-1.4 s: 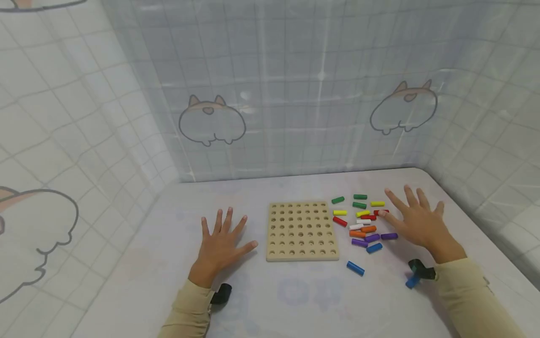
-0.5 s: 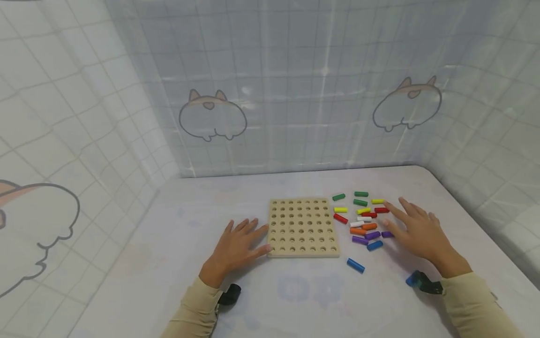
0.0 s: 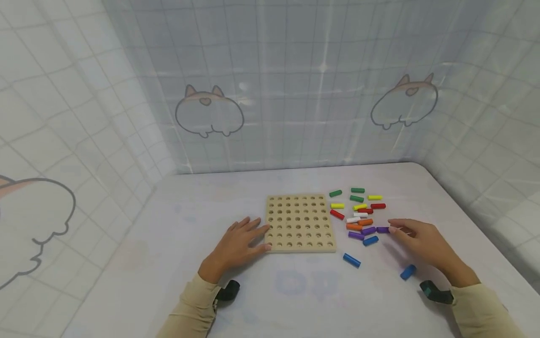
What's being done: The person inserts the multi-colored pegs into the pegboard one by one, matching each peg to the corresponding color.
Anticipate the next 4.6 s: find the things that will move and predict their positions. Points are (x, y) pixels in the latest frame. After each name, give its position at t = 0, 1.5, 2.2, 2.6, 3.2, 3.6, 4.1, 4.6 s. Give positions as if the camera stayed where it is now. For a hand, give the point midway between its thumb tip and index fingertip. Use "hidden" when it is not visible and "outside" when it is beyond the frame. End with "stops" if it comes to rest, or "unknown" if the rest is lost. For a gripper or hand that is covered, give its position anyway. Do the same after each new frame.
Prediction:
blue peg: (408, 272) (408, 272) (401, 265) (398, 251) (377, 228) (368, 212) (362, 198) (350, 193)
right hand: (383, 227) (403, 271) (398, 267) (394, 255) (375, 231) (364, 216) (357, 199) (344, 192)

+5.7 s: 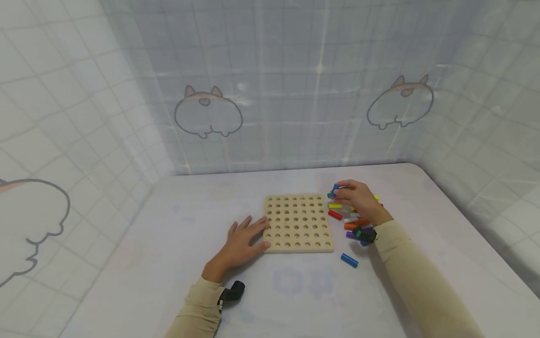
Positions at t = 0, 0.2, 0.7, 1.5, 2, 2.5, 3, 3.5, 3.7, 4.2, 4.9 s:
blue peg: (334, 191) (330, 191) (326, 191) (320, 193) stops
right hand: (329, 188) (326, 189) (320, 189) (315, 190) (315, 190) (314, 191) (317, 192) (332, 196) (336, 200) (344, 206) (345, 229)

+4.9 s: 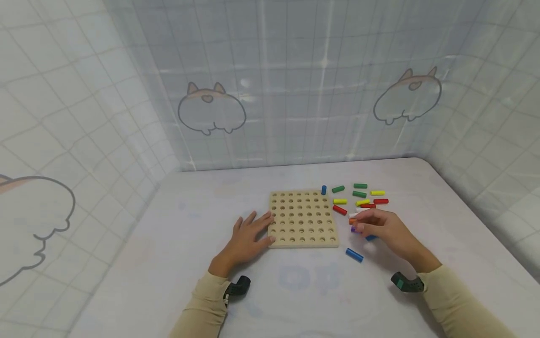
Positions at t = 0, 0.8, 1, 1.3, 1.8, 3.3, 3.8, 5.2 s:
blue peg: (354, 254) (354, 254) (353, 255) (350, 253) (346, 251) (338, 205) (340, 196) (326, 178)
right hand: (349, 224) (346, 249) (344, 253) (341, 258) (337, 256) (330, 204) (333, 191) (321, 173)

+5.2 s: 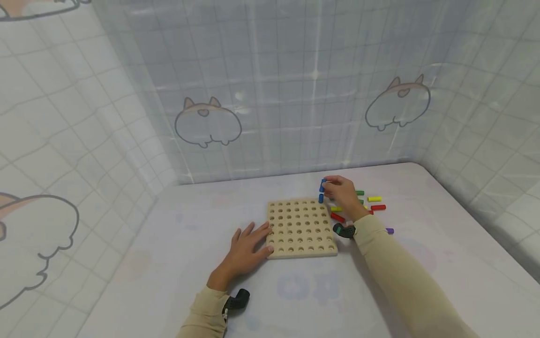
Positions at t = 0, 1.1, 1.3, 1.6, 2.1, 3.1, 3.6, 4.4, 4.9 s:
blue peg: (322, 186) (313, 192) (312, 193) (312, 194) (312, 196) stops
right hand: (317, 182) (305, 189) (305, 190) (305, 190) (304, 194) stops

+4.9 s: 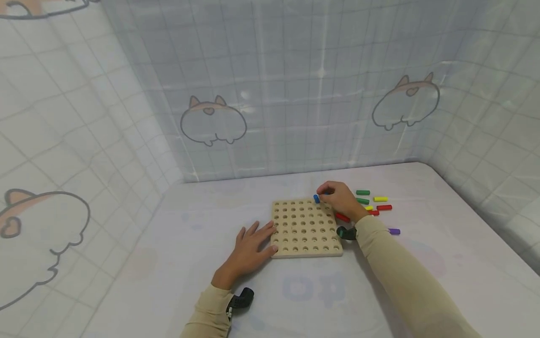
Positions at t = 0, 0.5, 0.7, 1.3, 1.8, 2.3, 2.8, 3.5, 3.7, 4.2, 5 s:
blue peg: hidden hidden hidden hidden (378, 244) (378, 244) (378, 244) (374, 245) (374, 245) (374, 239) (365, 224)
right hand: (312, 196) (308, 195) (309, 195) (339, 189) (355, 204) (367, 220) (371, 232) (369, 245) (368, 247) (370, 241) (359, 224)

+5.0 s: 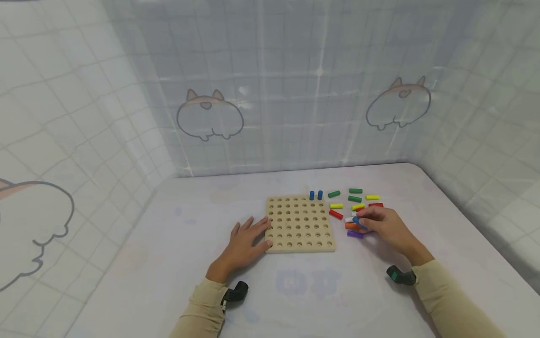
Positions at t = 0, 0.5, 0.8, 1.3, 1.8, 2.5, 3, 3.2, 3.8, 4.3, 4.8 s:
blue peg: (357, 221) (357, 216) (358, 214) (350, 206) (343, 199) (335, 192) (328, 184) (326, 183) (314, 183) (306, 187) (304, 192)
right hand: (351, 221) (349, 211) (350, 210) (343, 202) (338, 195) (331, 188) (324, 181) (322, 180) (308, 179) (299, 184) (296, 188)

